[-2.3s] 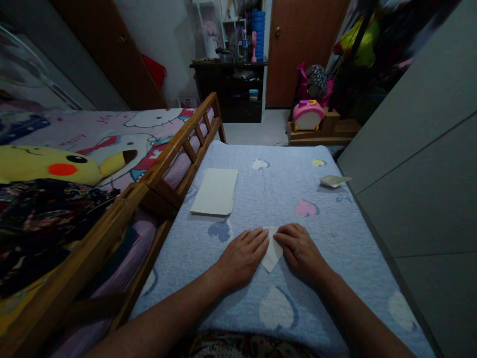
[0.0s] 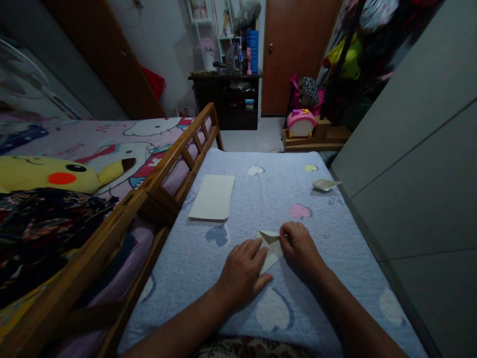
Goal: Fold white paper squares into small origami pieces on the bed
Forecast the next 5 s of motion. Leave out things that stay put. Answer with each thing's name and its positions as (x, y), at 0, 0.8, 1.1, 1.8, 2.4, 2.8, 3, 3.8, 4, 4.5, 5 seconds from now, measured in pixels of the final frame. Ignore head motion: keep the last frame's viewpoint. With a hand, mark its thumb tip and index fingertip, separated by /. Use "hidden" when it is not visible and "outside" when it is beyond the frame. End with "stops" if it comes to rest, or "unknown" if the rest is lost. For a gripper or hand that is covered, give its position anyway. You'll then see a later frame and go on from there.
left hand: (268, 274)/(269, 252) (263, 262)/(270, 251) (264, 260)/(269, 254) (260, 252)/(263, 256) (258, 249)/(259, 250) (264, 254)/(266, 250) (264, 247)/(263, 251) (255, 244)/(258, 239) (254, 245)/(260, 241) (257, 259)/(264, 253) (248, 258)/(254, 254)
right hand: (284, 236)/(281, 238) (281, 257)/(272, 247) (280, 263)/(273, 249) (281, 256)/(274, 250) (281, 248)/(277, 251) (281, 249)/(277, 251) (281, 247)/(277, 251) (287, 242)/(287, 238) (288, 242)/(286, 242) (272, 244)/(279, 244) (287, 244)/(290, 240)

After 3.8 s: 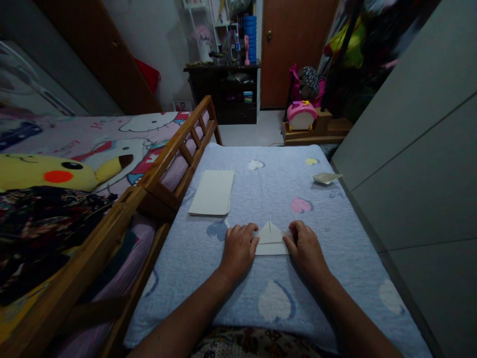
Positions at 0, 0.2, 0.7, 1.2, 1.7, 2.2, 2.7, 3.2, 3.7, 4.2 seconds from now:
folded white origami paper: (271, 240) (271, 240) (269, 237) (269, 241) (272, 241) (272, 241) (275, 223) (275, 233) (268, 231) (265, 237)
left hand: (256, 238)/(259, 233) (255, 239)/(261, 236) (259, 253)/(265, 247) (249, 252)/(255, 248) (248, 252)/(255, 248) (248, 252)/(254, 249) (255, 230)/(258, 219) (265, 229)/(273, 228) (262, 236)/(261, 231) (256, 245)/(254, 248)
right hand: (288, 236)/(288, 232) (289, 236)/(287, 236) (272, 238)/(280, 238) (288, 237)/(291, 234) (297, 235)/(294, 234) (292, 234)/(289, 245) (286, 232)/(287, 237) (282, 238)/(278, 229) (287, 232)/(283, 235) (279, 245)/(274, 247)

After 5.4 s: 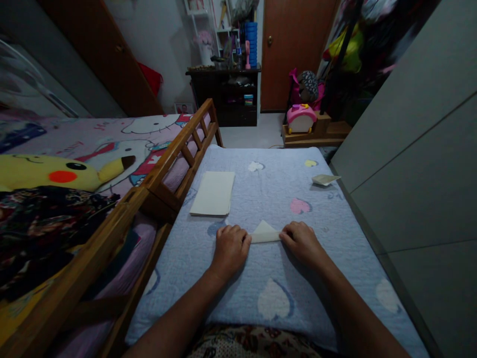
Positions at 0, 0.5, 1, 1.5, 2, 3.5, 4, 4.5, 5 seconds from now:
folded white origami paper: (264, 234) (264, 234) (263, 234) (263, 233) (263, 234) (265, 234) (268, 232) (271, 231) (270, 223)
left hand: (249, 236)/(247, 243) (247, 236)/(245, 242) (246, 237)/(245, 242) (246, 236)/(245, 241) (247, 236)/(245, 240) (244, 252)/(250, 248) (254, 250)/(259, 238) (263, 243)/(265, 233) (263, 231)/(266, 228)
right hand: (282, 233)/(282, 238) (281, 231)/(284, 238) (281, 232)/(285, 238) (282, 232)/(285, 237) (282, 232)/(284, 230) (286, 234)/(290, 230) (288, 234)/(286, 231) (282, 238)/(279, 228) (283, 229)/(291, 220)

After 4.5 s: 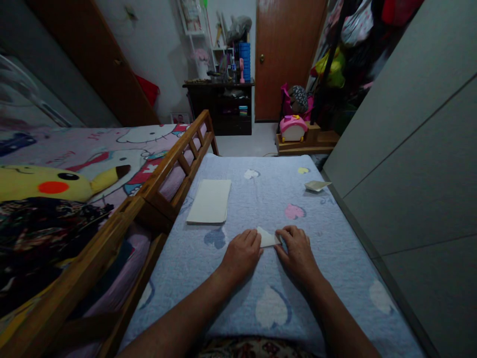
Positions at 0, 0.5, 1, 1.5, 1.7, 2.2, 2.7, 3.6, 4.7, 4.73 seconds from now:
left hand: (259, 250)/(261, 240) (259, 238)/(262, 234) (263, 238)/(268, 233) (264, 239)/(269, 234) (263, 240)/(269, 233) (259, 244)/(265, 226) (256, 242)/(263, 226) (264, 243)/(262, 226) (257, 241)/(263, 231) (255, 238)/(262, 231)
right hand: (278, 244)/(275, 233) (278, 234)/(286, 226) (265, 231)/(269, 238) (266, 232)/(267, 236) (267, 233)/(267, 235) (265, 236)/(265, 237) (266, 241)/(265, 239) (271, 242)/(264, 234) stops

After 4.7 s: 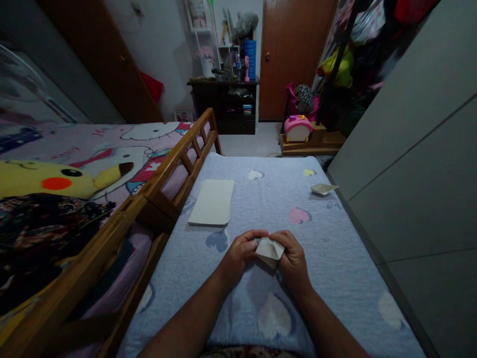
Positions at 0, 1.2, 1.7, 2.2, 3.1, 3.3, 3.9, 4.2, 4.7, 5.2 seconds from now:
folded white origami paper: (270, 251) (269, 249) (268, 246) (270, 243) (270, 241) (270, 241) (270, 241) (270, 241) (269, 241) (263, 234)
left hand: (260, 243)/(267, 235) (269, 233)/(266, 239) (269, 230)/(265, 237) (268, 248)/(270, 240) (264, 252)/(263, 248) (265, 253)/(262, 249) (266, 254)/(262, 250) (266, 252)/(262, 248) (265, 247)/(262, 241) (265, 241)/(257, 214)
right hand: (275, 246)/(266, 240) (280, 240)/(275, 243) (278, 240)/(277, 236) (276, 236)/(279, 233) (268, 243)/(273, 227) (266, 246)/(272, 226) (263, 249)/(269, 225) (262, 250)/(268, 225) (265, 249)/(269, 225) (263, 247)/(269, 231)

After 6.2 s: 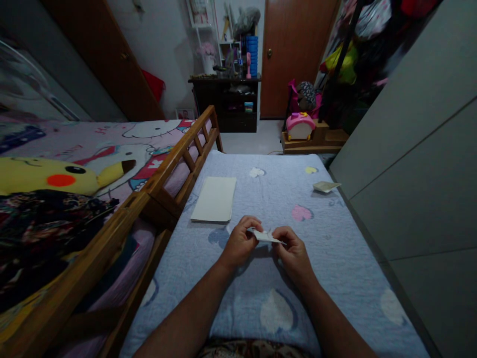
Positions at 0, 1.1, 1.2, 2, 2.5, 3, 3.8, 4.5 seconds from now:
left hand: (264, 236)/(261, 233) (267, 233)/(259, 215) (267, 235)/(262, 221) (264, 245)/(267, 243) (265, 248)/(268, 246) (269, 249)/(268, 249) (268, 253)/(269, 253) (266, 252)/(268, 252)
right hand: (272, 242)/(275, 241) (279, 235)/(283, 225) (276, 237)/(277, 227) (270, 239)/(267, 234) (267, 243)/(267, 238) (267, 244)/(265, 236) (265, 250)/(268, 244) (264, 252)/(268, 247)

